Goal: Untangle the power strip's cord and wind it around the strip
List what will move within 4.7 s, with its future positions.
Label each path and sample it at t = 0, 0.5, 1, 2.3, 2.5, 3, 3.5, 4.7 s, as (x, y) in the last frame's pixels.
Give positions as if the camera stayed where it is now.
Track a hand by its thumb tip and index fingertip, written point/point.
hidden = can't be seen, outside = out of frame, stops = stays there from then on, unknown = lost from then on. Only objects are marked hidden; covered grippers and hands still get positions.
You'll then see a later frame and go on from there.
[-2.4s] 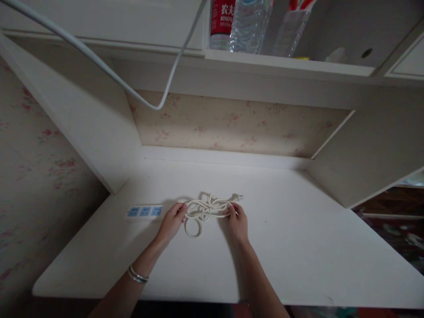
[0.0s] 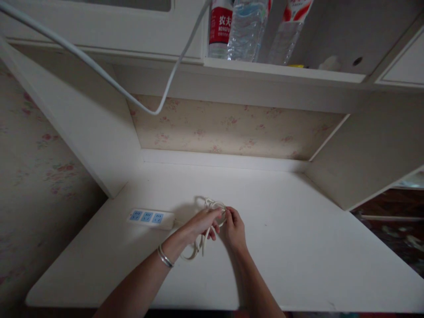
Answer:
white power strip with cord: (152, 218) (152, 218) (157, 219) (156, 218) (153, 217) (140, 211) (137, 212) (137, 214)
left hand: (221, 209)/(222, 220) (213, 212)/(215, 219) (202, 201)/(204, 208) (197, 226)/(203, 221) (192, 221)/(199, 219) (176, 206)/(183, 204) (185, 203)/(192, 196) (210, 200)/(210, 199)

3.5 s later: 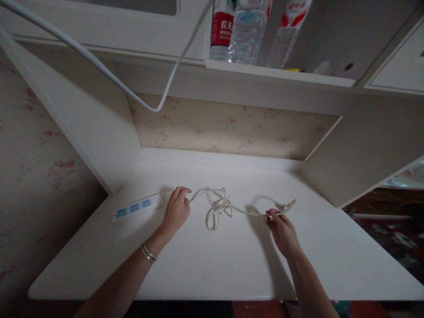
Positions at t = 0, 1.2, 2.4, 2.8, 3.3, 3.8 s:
left hand: (185, 199)/(193, 192) (210, 197)/(210, 195) (207, 197)/(210, 192) (208, 213)/(212, 218) (204, 193)/(210, 207) (207, 193)/(207, 198)
right hand: (272, 211)/(272, 212) (287, 216)/(287, 217) (233, 201)/(231, 209) (213, 188)/(208, 192) (210, 198)/(207, 200) (222, 209)/(218, 205)

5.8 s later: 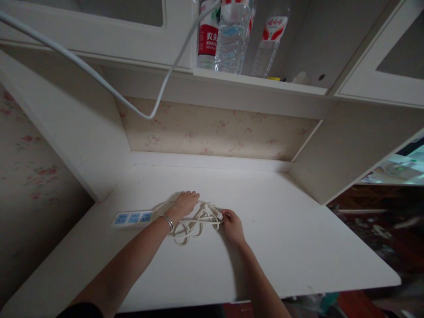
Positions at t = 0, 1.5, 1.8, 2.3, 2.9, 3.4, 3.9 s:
white power strip with cord: (138, 217) (133, 219) (135, 219) (128, 218) (116, 220) stops
left hand: (195, 201)/(198, 200) (195, 200)/(196, 195) (200, 216)/(201, 218) (176, 197)/(179, 201) (176, 203)/(177, 198) (207, 223)/(211, 215) (203, 212)/(206, 209)
right hand: (224, 213)/(221, 212) (243, 183)/(235, 179) (269, 175)/(263, 170) (289, 194)/(287, 194) (293, 215)/(293, 223) (273, 222)/(272, 221) (238, 224)/(235, 222)

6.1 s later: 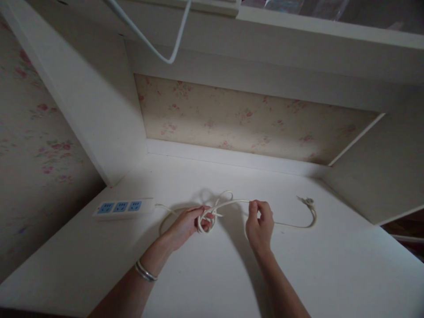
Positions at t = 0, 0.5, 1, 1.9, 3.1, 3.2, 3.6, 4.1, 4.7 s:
left hand: (207, 208)/(212, 211) (202, 207)/(208, 198) (205, 210)/(208, 203) (207, 211)/(207, 209) (190, 203)/(194, 190) (198, 208)/(205, 195) (206, 216)/(214, 201) (211, 217)/(217, 205) (216, 218)/(215, 216)
right hand: (252, 203)/(250, 206) (242, 206)/(241, 211) (232, 214)/(230, 220) (223, 214)/(221, 209) (247, 201)/(244, 202) (246, 202)/(243, 202) (242, 202)/(241, 200) (233, 208)/(231, 203) (223, 213)/(220, 211)

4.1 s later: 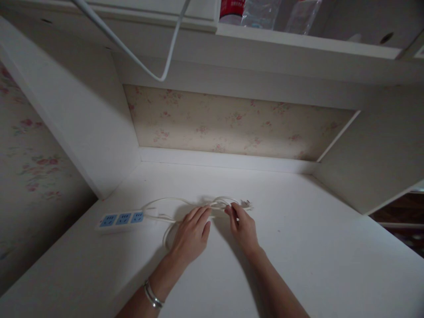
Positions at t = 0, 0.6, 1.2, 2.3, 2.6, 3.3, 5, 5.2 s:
left hand: (208, 222)/(213, 209) (213, 223)/(212, 221) (180, 208)/(181, 206) (196, 216)/(201, 214) (195, 217)/(200, 209) (189, 210)/(191, 209) (175, 202)/(178, 202) (175, 201)/(178, 200)
right hand: (230, 211)/(228, 207) (220, 217)/(216, 215) (235, 203)/(236, 204) (293, 170)/(289, 174) unknown

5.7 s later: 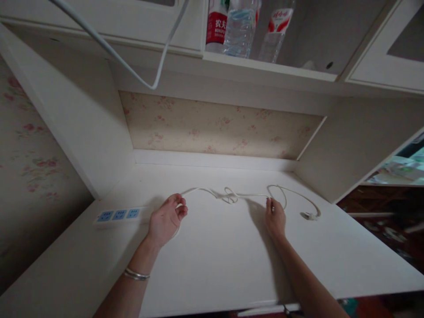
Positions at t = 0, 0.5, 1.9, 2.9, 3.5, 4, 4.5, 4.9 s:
white power strip with cord: (124, 215) (126, 212) (129, 210) stops
left hand: (173, 199)/(179, 197) (202, 215)/(200, 203) (204, 210)/(199, 222) (196, 214)/(197, 238) (197, 207)/(212, 217) (207, 223)/(204, 199) (197, 208)/(190, 209) (155, 199)/(156, 200)
right hand: (268, 201)/(265, 201) (225, 196)/(221, 196) (205, 218)/(204, 212) (235, 192)/(233, 195) (207, 205)/(205, 212) (205, 207)/(202, 213) (214, 200)/(211, 201) (234, 195)/(236, 193)

